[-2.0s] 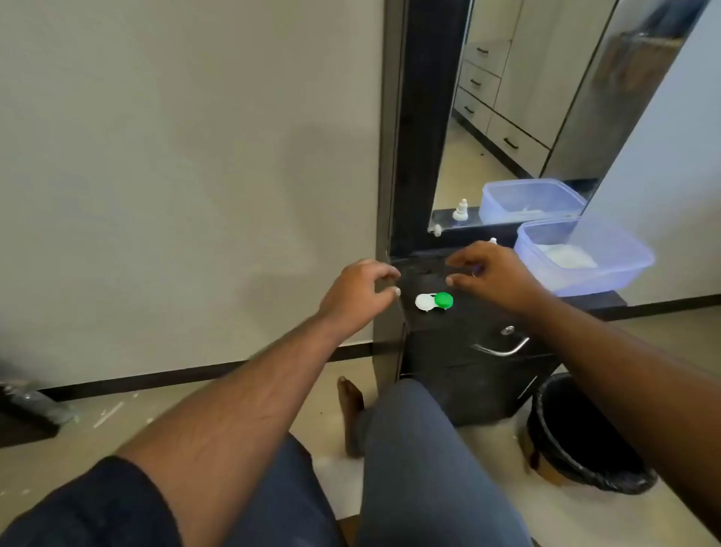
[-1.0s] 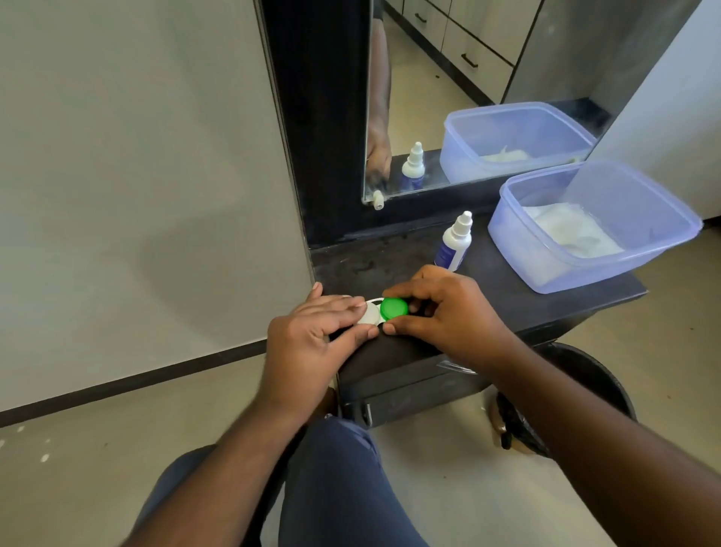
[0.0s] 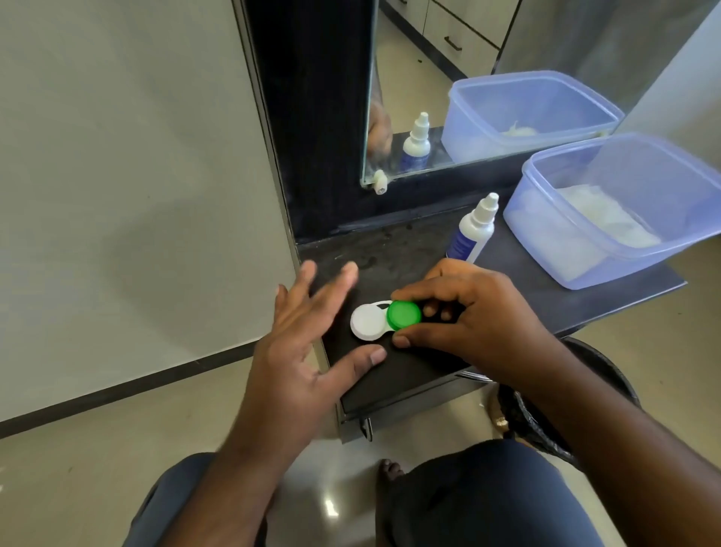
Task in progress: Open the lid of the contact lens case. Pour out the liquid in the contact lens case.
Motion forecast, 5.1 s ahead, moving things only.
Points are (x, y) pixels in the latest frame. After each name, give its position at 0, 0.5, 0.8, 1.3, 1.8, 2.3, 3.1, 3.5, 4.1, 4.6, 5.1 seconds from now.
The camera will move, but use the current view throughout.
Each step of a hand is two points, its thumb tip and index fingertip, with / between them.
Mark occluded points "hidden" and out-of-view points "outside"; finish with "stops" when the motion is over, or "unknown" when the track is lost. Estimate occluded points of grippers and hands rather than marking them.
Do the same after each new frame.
white contact lens case base: (385, 320) (383, 319) (385, 316) (385, 322) (380, 323) (382, 333) (384, 335) (383, 334) (385, 336) (385, 337) (406, 338)
white lens case lid: (368, 321) (365, 321) (364, 313) (362, 281) (350, 279) stops
green lens case lid: (403, 315) (400, 315) (401, 314) (401, 316) (395, 317) (397, 330) (399, 331) (399, 328) (399, 328) (389, 283) (387, 280)
left hand: (384, 349)/(356, 269) (386, 344)/(368, 285) (395, 337)/(375, 289) (381, 253)/(371, 267) (380, 354)/(361, 302) (381, 356)/(369, 310) (381, 356)/(366, 315) (378, 356)/(365, 316) (380, 355)/(370, 313) (379, 356)/(369, 316) (405, 357)/(386, 312)
right hand: (395, 338)/(386, 291) (391, 340)/(382, 293) (391, 337)/(381, 291) (394, 343)/(383, 293) (387, 344)/(380, 296) (389, 357)/(375, 316) (403, 365)/(383, 306) (402, 361)/(380, 300) (401, 354)/(384, 311) (401, 270)/(397, 274) (451, 339)/(450, 305)

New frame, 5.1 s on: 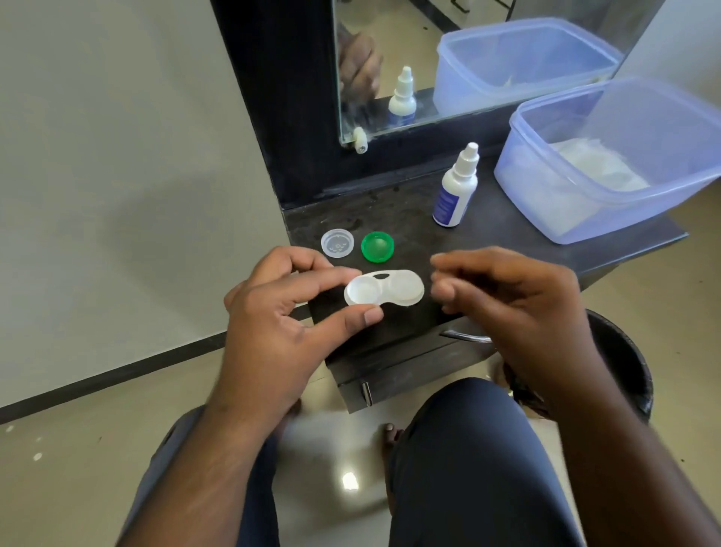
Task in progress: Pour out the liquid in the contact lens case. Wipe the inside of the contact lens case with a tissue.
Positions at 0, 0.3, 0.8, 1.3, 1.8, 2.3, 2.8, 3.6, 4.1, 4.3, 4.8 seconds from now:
white contact lens case base: (384, 289) (490, 314) outside outside (654, 349) (649, 350) (644, 351) (505, 272) (450, 281) stops
left hand: (385, 308)/(366, 265) (495, 335)/(474, 264) outside outside outside/(711, 247) outside/(701, 250) outside/(696, 254) (486, 324)/(477, 246) (450, 315)/(436, 218) (452, 312)/(438, 225) (453, 308)/(443, 255)
right hand: (432, 291)/(432, 259) (506, 348)/(510, 285) outside outside (655, 356)/(638, 333) (649, 347)/(631, 333) (648, 362)/(634, 343) (525, 291)/(524, 242) (465, 293)/(453, 255) (465, 292)/(454, 250) (669, 135)/(659, 120)

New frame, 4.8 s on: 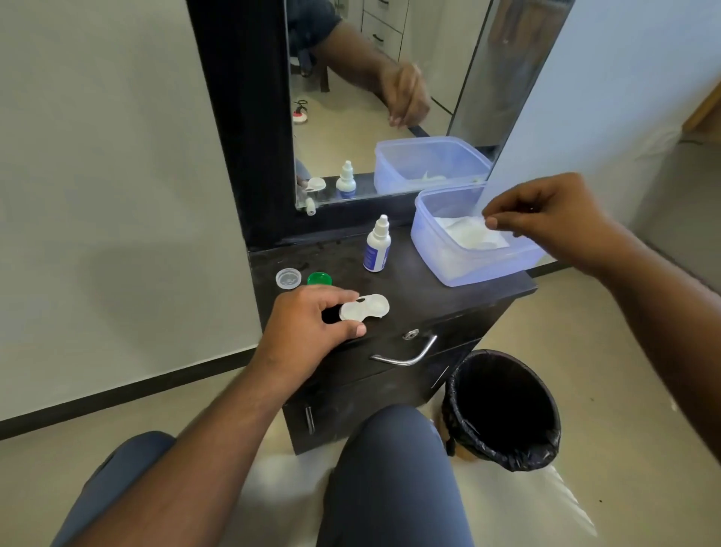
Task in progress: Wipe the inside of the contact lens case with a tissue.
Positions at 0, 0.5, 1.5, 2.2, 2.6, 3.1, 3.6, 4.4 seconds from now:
white contact lens case base: (365, 308) (385, 302) (383, 304) (301, 336) (287, 338) (285, 337) (255, 390) (240, 431)
white tissue: (473, 232) (455, 230) (482, 213) (370, 359) (362, 293) (302, 321) (279, 372) (245, 444)
left hand: (365, 327)/(360, 289) (382, 320)/(381, 287) (382, 322)/(381, 284) (296, 362)/(286, 311) (287, 359)/(271, 312) (286, 353)/(269, 318) (246, 418)/(253, 382) (232, 431)/(234, 438)
right hand: (486, 219)/(480, 210) (469, 250)/(464, 251) (499, 184)/(498, 193) (383, 338)/(379, 308) (370, 287)/(378, 281) (301, 332)/(292, 325) (278, 369)/(289, 368) (256, 446)/(245, 430)

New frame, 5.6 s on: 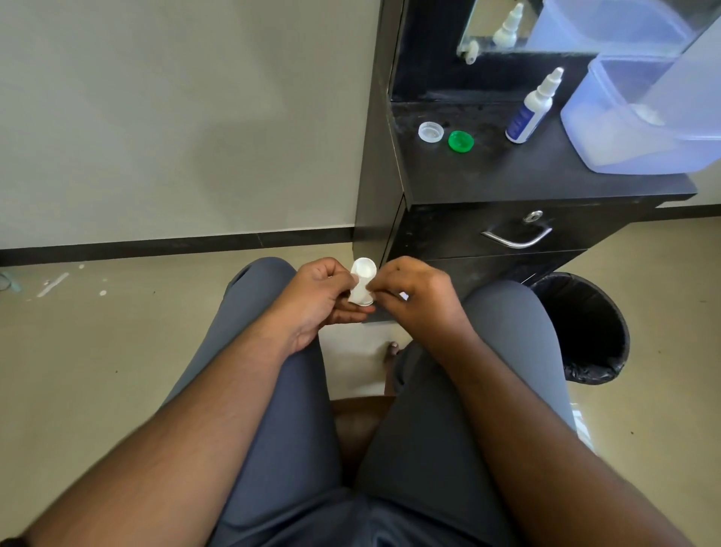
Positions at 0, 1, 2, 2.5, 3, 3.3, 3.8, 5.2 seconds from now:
white tissue: (365, 291) (380, 304) (365, 291) (373, 311) (370, 282) (357, 283) (366, 318) (367, 296)
left hand: (356, 277)/(353, 284) (348, 280)/(348, 281) (356, 286)/(358, 288) (353, 278)/(351, 279) (353, 275)/(351, 277) (351, 271)/(349, 273) (350, 283)/(351, 285) (340, 279)/(338, 280)
right hand: (375, 291)/(368, 282) (387, 276)/(373, 269) (364, 290)/(363, 294) (369, 294)/(371, 295) (369, 275)/(367, 272) (359, 279)/(358, 273) (357, 294)/(348, 291) (377, 276)/(362, 268)

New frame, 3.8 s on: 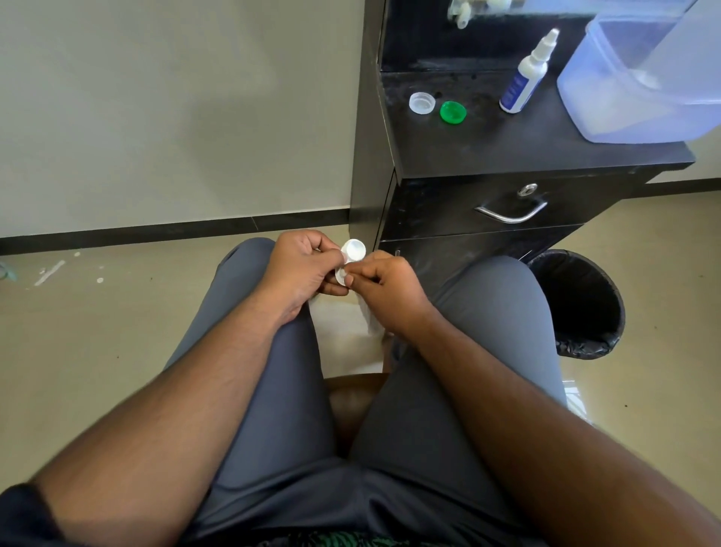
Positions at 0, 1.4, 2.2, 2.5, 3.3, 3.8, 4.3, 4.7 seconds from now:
white contact lens case base: (349, 261) (340, 260) (345, 277) (350, 283) (356, 275) (340, 263) (347, 257) (345, 261)
white tissue: (358, 295) (359, 273) (358, 267) (357, 274) (374, 292) (365, 252) (352, 246) (365, 280)
left hand: (343, 261)/(343, 262) (332, 257)/(329, 258) (342, 269)/(346, 271) (345, 274)/(349, 276) (352, 268)/(358, 271) (330, 253)/(339, 256) (341, 247)/(344, 250) (341, 253)/(342, 254)
right hand: (349, 272)/(341, 269) (368, 252)/(353, 245) (369, 266)/(360, 257) (360, 277)/(360, 275) (361, 275)/(362, 273) (366, 254)/(362, 240) (361, 245)/(363, 240) (356, 253)/(348, 249)

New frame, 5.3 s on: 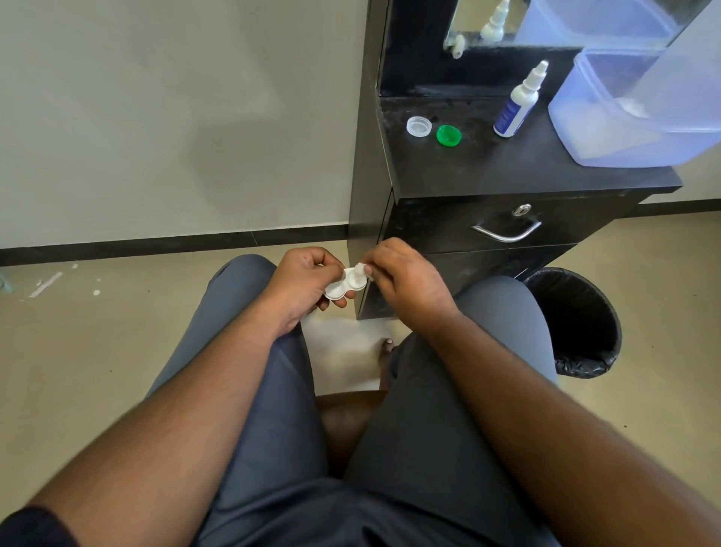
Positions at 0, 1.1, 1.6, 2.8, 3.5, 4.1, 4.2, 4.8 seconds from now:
white tissue: (359, 273) (377, 292) (390, 267) (356, 247) (343, 269) (354, 260) (347, 260) (341, 284)
right hand: (368, 262)/(359, 258) (358, 275)/(371, 270) (381, 250)/(385, 246) (366, 257)/(359, 244) (349, 267)/(347, 260) (359, 257)/(349, 242) (354, 260)/(347, 244) (350, 282)/(341, 276)

